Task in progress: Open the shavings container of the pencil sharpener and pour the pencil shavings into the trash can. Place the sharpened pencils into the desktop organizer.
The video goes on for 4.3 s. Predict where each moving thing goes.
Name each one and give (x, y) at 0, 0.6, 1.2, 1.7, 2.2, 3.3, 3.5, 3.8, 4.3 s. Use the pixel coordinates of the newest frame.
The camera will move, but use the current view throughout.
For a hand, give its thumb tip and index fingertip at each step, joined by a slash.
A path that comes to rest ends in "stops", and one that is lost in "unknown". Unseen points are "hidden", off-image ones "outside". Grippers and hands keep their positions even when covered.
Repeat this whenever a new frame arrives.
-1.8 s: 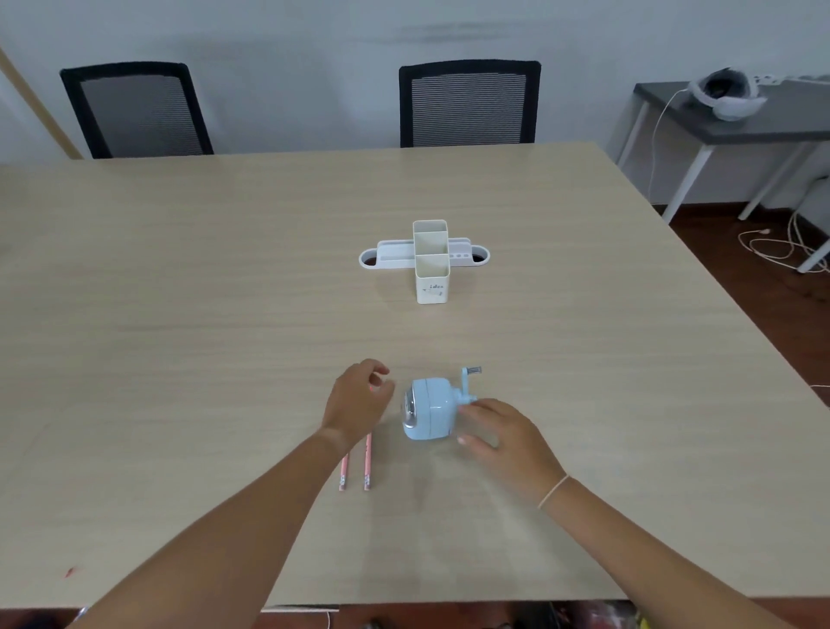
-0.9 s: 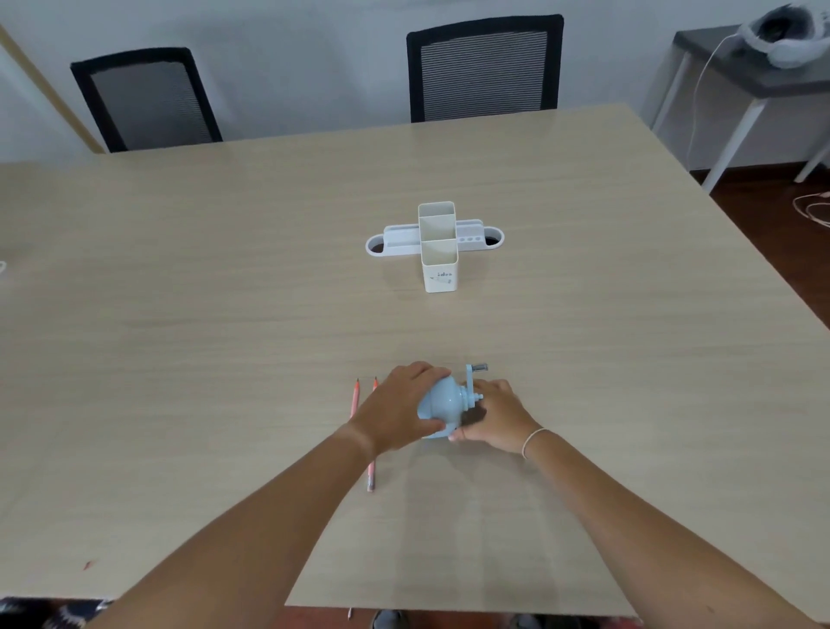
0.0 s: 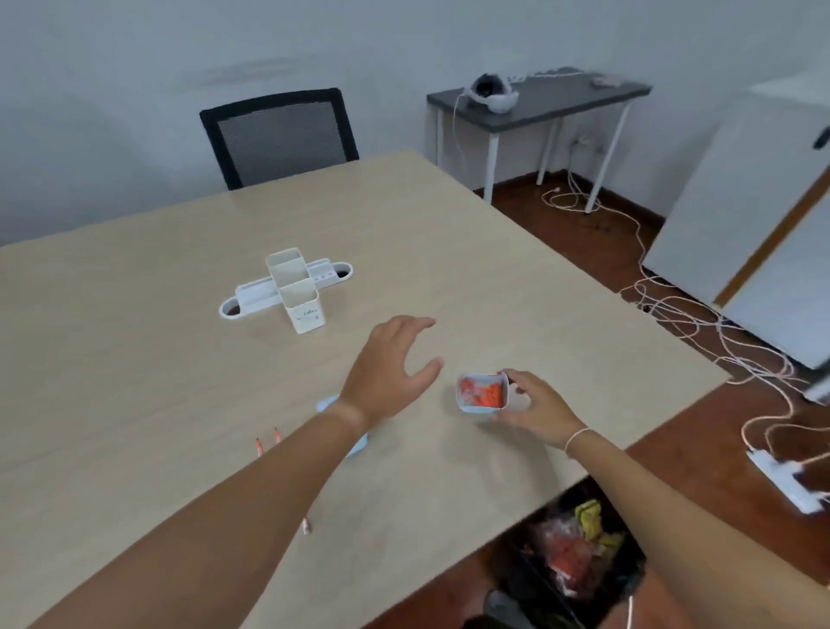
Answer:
translucent shavings container: (482, 393) (677, 529) (621, 543) (605, 556) (603, 555) (708, 448) (627, 416) (491, 419) (409, 409)
left hand: (438, 359)/(433, 321) (625, 474)/(632, 444) (615, 456)/(629, 436) (610, 455)/(628, 435) (611, 456)/(627, 436) (576, 396)/(584, 367) (513, 370)/(520, 336) (388, 395)/(387, 350) (352, 440)/(331, 377)
right hand: (495, 418)/(495, 378) (680, 565)/(694, 529) (615, 540)/(632, 547) (606, 524)/(621, 552) (605, 522)/(622, 555) (718, 480)/(726, 441) (635, 444)/(647, 401) (505, 445)/(504, 402) (426, 426)/(414, 396)

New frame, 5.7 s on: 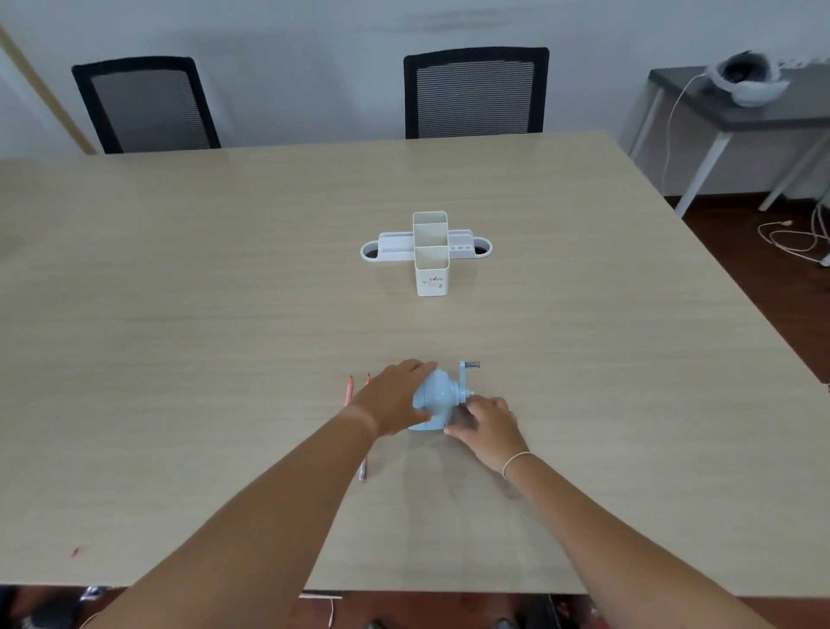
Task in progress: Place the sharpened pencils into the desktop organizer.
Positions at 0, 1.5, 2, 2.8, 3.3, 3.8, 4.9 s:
pink pencil: (349, 396) (349, 396) (349, 396) (349, 396) (334, 424) (313, 372) (416, 227)
pink pencil: (364, 457) (364, 457) (364, 457) (364, 457) (362, 428) (345, 350) (450, 223)
left hand: (428, 410)/(433, 358) (383, 177)/(372, 129) (338, 231)/(326, 193) (328, 378)/(321, 381) (336, 417)/(325, 421) (310, 385)/(300, 385) (416, 227)/(417, 232)
right hand: (445, 425)/(457, 413) (463, 162)/(476, 137) (391, 218)/(404, 195) (357, 370)/(370, 376) (368, 385)/(369, 387) (346, 329)/(354, 333) (453, 219)/(454, 237)

